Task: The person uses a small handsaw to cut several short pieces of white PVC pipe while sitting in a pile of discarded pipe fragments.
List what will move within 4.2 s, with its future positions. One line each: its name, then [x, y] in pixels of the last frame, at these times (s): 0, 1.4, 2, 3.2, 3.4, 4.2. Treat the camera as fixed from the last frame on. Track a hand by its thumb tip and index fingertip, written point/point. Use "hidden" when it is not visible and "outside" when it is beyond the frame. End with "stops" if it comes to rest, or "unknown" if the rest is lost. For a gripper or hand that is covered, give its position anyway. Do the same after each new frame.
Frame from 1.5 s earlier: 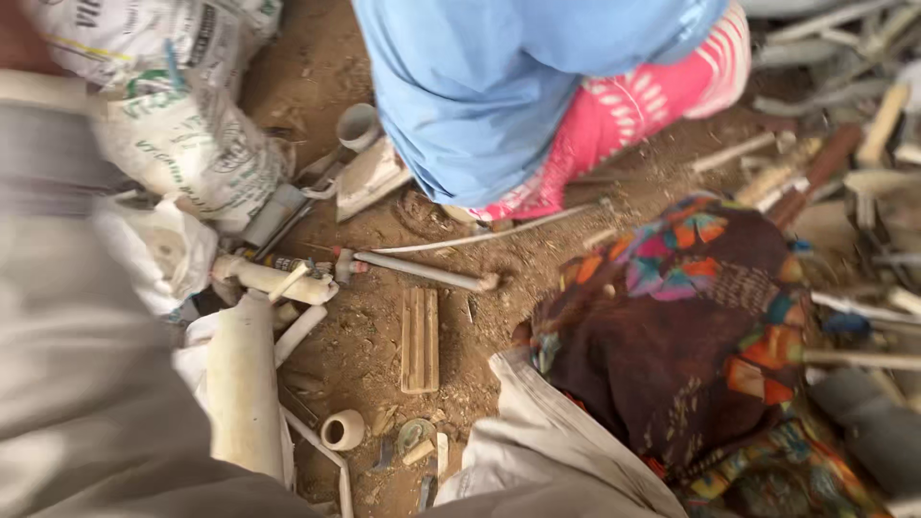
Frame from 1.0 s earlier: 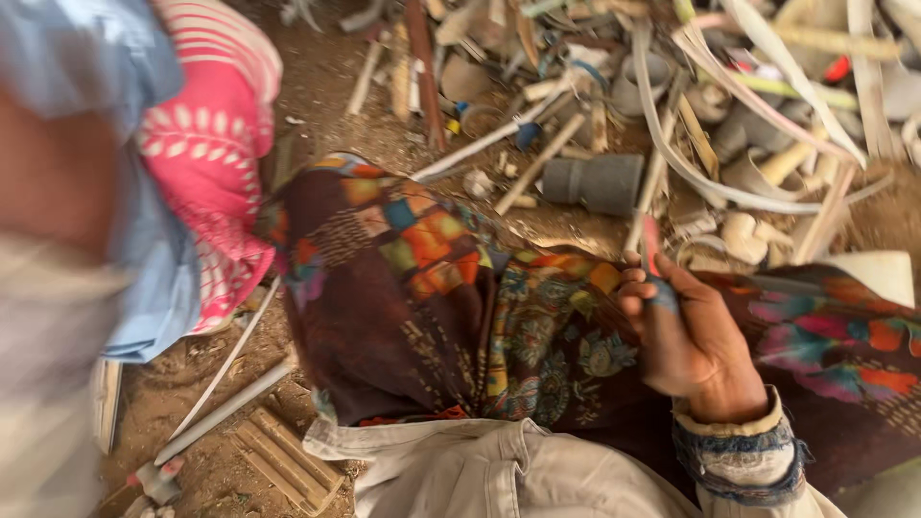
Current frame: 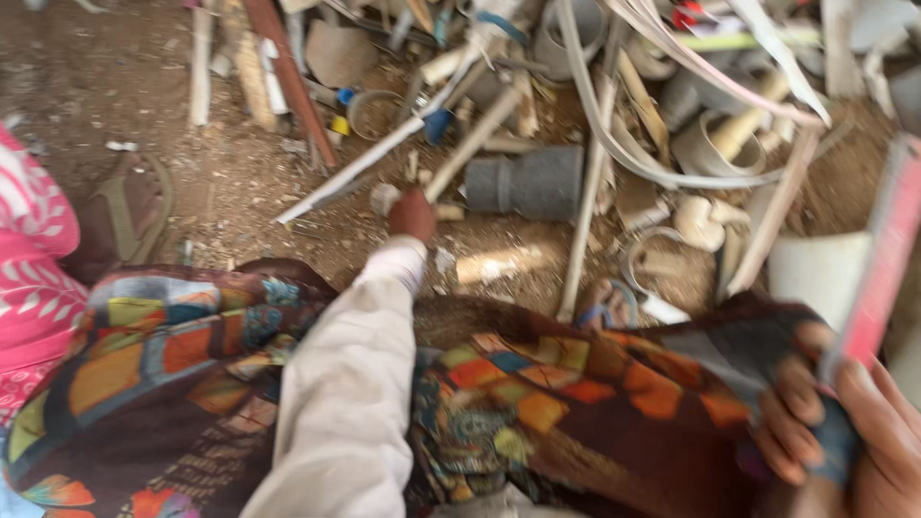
red hand saw blade with dark handle: [861, 338] [447, 277] hidden hidden [448, 247] hidden
thin cream PVC pipe: [469, 144] [484, 207] [534, 209] [478, 340] [472, 343] [495, 334]
left hand: [432, 197]/[428, 194] [455, 370]/[487, 349] [478, 360]/[472, 350] [448, 309]/[428, 307] [456, 319]/[431, 306] [410, 310]/[400, 267]
right hand: [863, 366]/[809, 339] [564, 348]/[555, 327] [597, 276]/[606, 264] [569, 275]/[574, 262] [560, 276]/[561, 272] [592, 228]/[618, 226]

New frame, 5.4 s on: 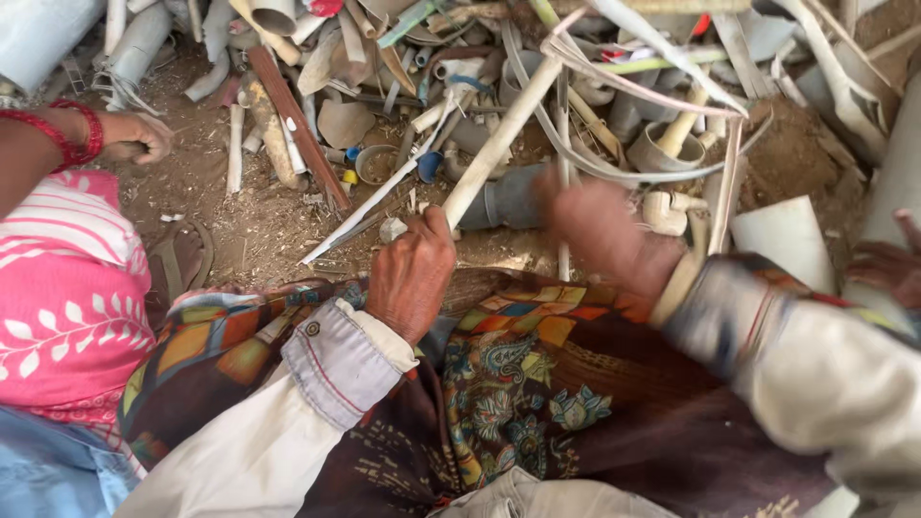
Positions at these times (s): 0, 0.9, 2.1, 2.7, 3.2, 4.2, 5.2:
red hand saw blade with dark handle: hidden hidden hidden hidden [456, 198] [517, 153] [475, 170]
thin cream PVC pipe: [492, 154] [470, 176] [489, 150] [490, 144] [489, 137] [481, 160] [486, 168]
left hand: [440, 230]/[429, 229] [469, 246]/[460, 253] [471, 256]/[469, 248] [480, 253]/[469, 267] [476, 251]/[477, 253] [481, 259]/[475, 264] [458, 254]/[439, 241]
right hand: [565, 204]/[560, 168] [551, 212]/[553, 192] [542, 219]/[561, 192] [559, 189]/[560, 177] [537, 209]/[536, 189] [539, 214]/[547, 193] [541, 206]/[529, 186]

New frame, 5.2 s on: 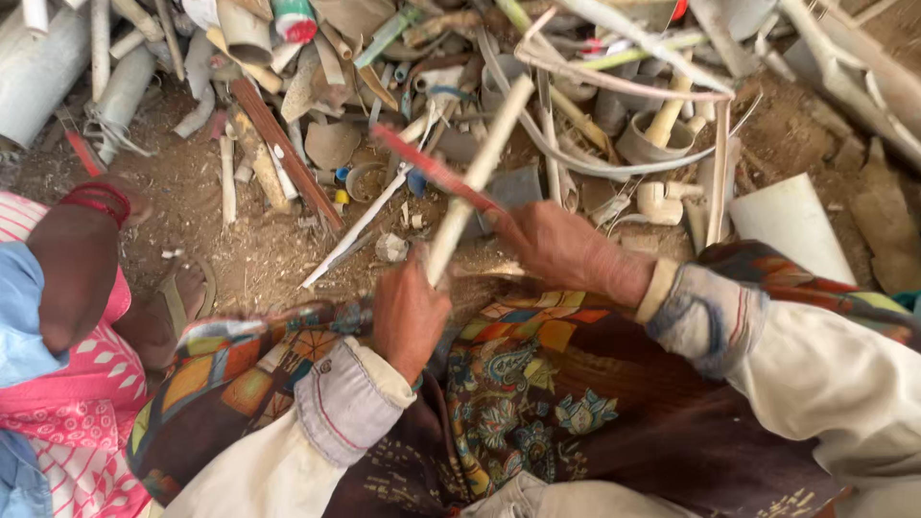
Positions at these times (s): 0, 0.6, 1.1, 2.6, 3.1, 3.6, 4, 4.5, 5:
red hand saw blade with dark handle: [463, 187] [507, 133] [454, 162] [538, 89] [437, 220] [566, 98] [501, 158] [494, 153] [511, 123]
left hand: [451, 270]/[431, 258] [449, 259]/[431, 255] [455, 267]/[434, 268] [468, 272]/[443, 278] [467, 265]/[453, 268] [474, 273]/[459, 277] [471, 270]/[457, 272] [463, 271]/[451, 280] [464, 268]/[450, 277]
right hand: [530, 217]/[518, 199] [525, 220]/[523, 217] [523, 198]/[521, 197] [544, 192]/[547, 180] [516, 239]/[512, 219] [542, 199]/[528, 171] [527, 230]/[510, 204] [544, 187]/[522, 156] [513, 225]/[521, 200]

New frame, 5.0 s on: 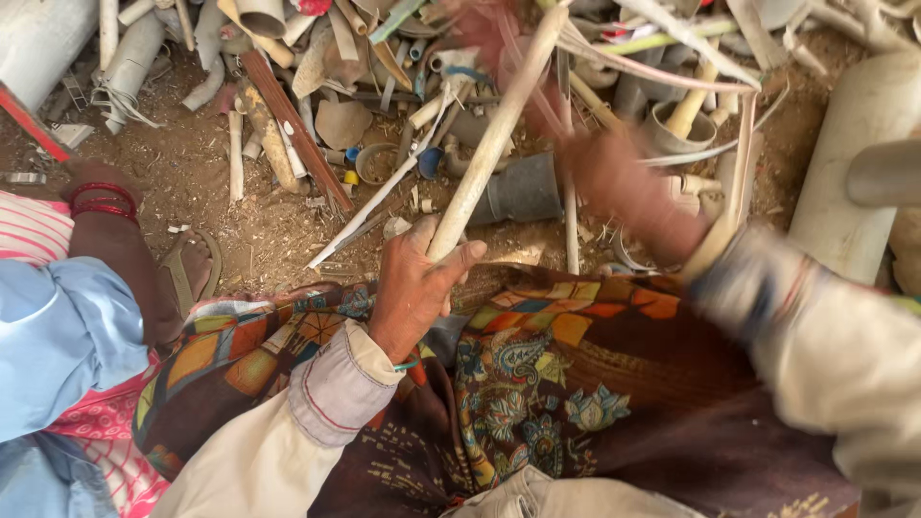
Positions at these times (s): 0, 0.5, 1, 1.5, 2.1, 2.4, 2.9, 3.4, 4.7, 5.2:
red hand saw blade with dark handle: [535, 89] [445, 193] [577, 66] [474, 145] [588, 69] [614, 63] [524, 131] [581, 98] [481, 174] [543, 78]
thin cream PVC pipe: [492, 144] [495, 135] [487, 155] [494, 122] [507, 119] [509, 126] [507, 125] [521, 134] [495, 127] [492, 135]
left hand: [480, 240]/[464, 249] [481, 236]/[467, 245] [484, 244]/[474, 253] [486, 234]/[484, 241] [503, 231]/[505, 241] [507, 239]/[506, 247] [509, 235]/[508, 245] [528, 246]/[529, 255] [500, 253]/[494, 255] [498, 252]/[494, 257]
right hand: [531, 198]/[541, 172] [531, 215]/[536, 208] [570, 160]/[578, 158] [554, 192]/[561, 198] [569, 149]/[573, 174] [598, 120]/[603, 153] [560, 180]/[577, 181] [561, 195]/[563, 187] [546, 176]/[558, 193] [542, 141]/[548, 178]

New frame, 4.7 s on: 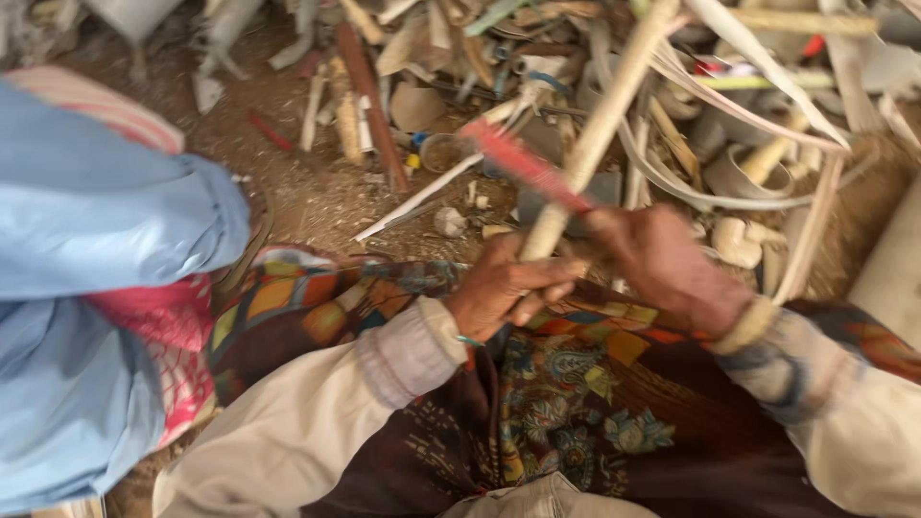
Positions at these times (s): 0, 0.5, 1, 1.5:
red hand saw blade with dark handle: [554, 187] [645, 104] [651, 132] [624, 172]
thin cream PVC pipe: [593, 144] [585, 152] [599, 134] [568, 200]
left hand: [574, 267]/[565, 268] [569, 266]/[562, 271] [611, 286]/[583, 257] [553, 145]/[555, 148]
right hand: [622, 199]/[628, 218] [632, 165]/[627, 202] [604, 180]/[602, 173] [612, 223]/[601, 225]

